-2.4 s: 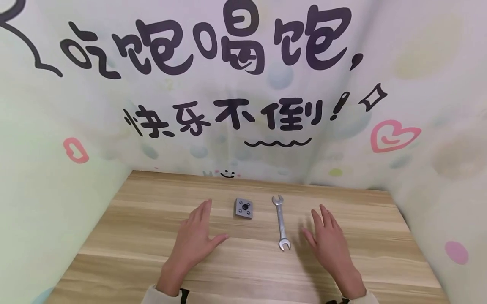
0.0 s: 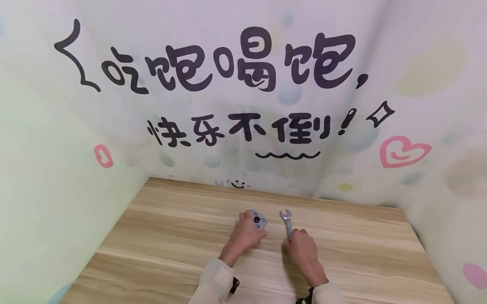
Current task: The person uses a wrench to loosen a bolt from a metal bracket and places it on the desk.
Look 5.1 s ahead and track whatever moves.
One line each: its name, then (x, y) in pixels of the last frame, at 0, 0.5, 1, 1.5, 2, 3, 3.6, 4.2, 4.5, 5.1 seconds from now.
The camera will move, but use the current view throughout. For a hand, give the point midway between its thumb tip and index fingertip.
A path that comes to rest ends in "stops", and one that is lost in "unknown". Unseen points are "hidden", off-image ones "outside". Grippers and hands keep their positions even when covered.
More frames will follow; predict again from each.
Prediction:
square gray metal bracket: (257, 220) (259, 224) (255, 226) (253, 228) (254, 227) (255, 228) (255, 230) (257, 237) (255, 231) (254, 225)
silver open-end wrench: (291, 235) (293, 235) (294, 234) (287, 234) (280, 244) (276, 246) (280, 243) (284, 243) (283, 241) (274, 246)
black hex bolt: (257, 220) (257, 222) (254, 224) (252, 226) (253, 224) (254, 226) (254, 229) (257, 235) (255, 229) (254, 222)
left hand: (257, 221) (260, 224) (256, 225) (253, 226) (255, 225) (255, 227) (257, 229) (258, 236) (257, 231) (254, 224)
right hand: (290, 243) (293, 235) (292, 230) (284, 235) (274, 242) (267, 242) (271, 241) (275, 241) (275, 239) (269, 240)

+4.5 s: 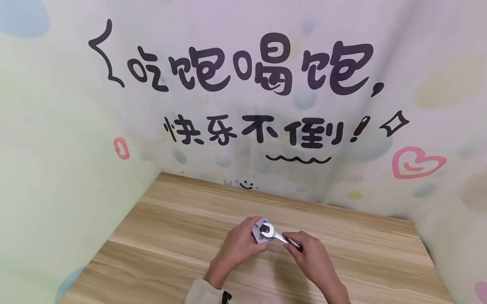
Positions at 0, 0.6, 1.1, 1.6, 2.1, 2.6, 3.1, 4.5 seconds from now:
silver open-end wrench: (290, 242) (282, 246) (281, 247) (288, 245) (291, 244) (291, 243) (289, 241) (284, 245)

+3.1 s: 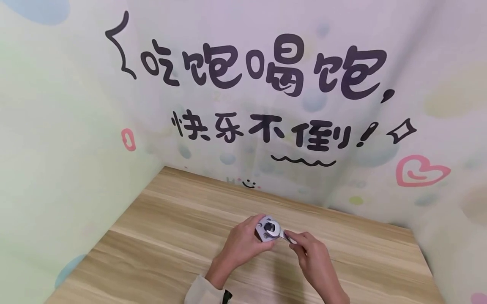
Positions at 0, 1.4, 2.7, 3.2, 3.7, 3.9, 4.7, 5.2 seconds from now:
square gray metal bracket: (269, 230) (265, 229) (262, 238) (263, 241) (266, 242) (267, 242) (269, 241) (271, 238)
silver open-end wrench: (292, 241) (287, 244) (319, 248) (319, 250) stops
black hex bolt: (269, 227) (265, 227) (262, 236) (264, 240) (267, 241) (268, 241) (270, 239) (271, 236)
left hand: (269, 228) (267, 228) (264, 238) (265, 240) (269, 242) (269, 242) (271, 240) (272, 237)
right hand: (286, 239) (281, 240) (317, 235) (316, 239) (316, 240) (315, 240) (315, 240) (289, 228)

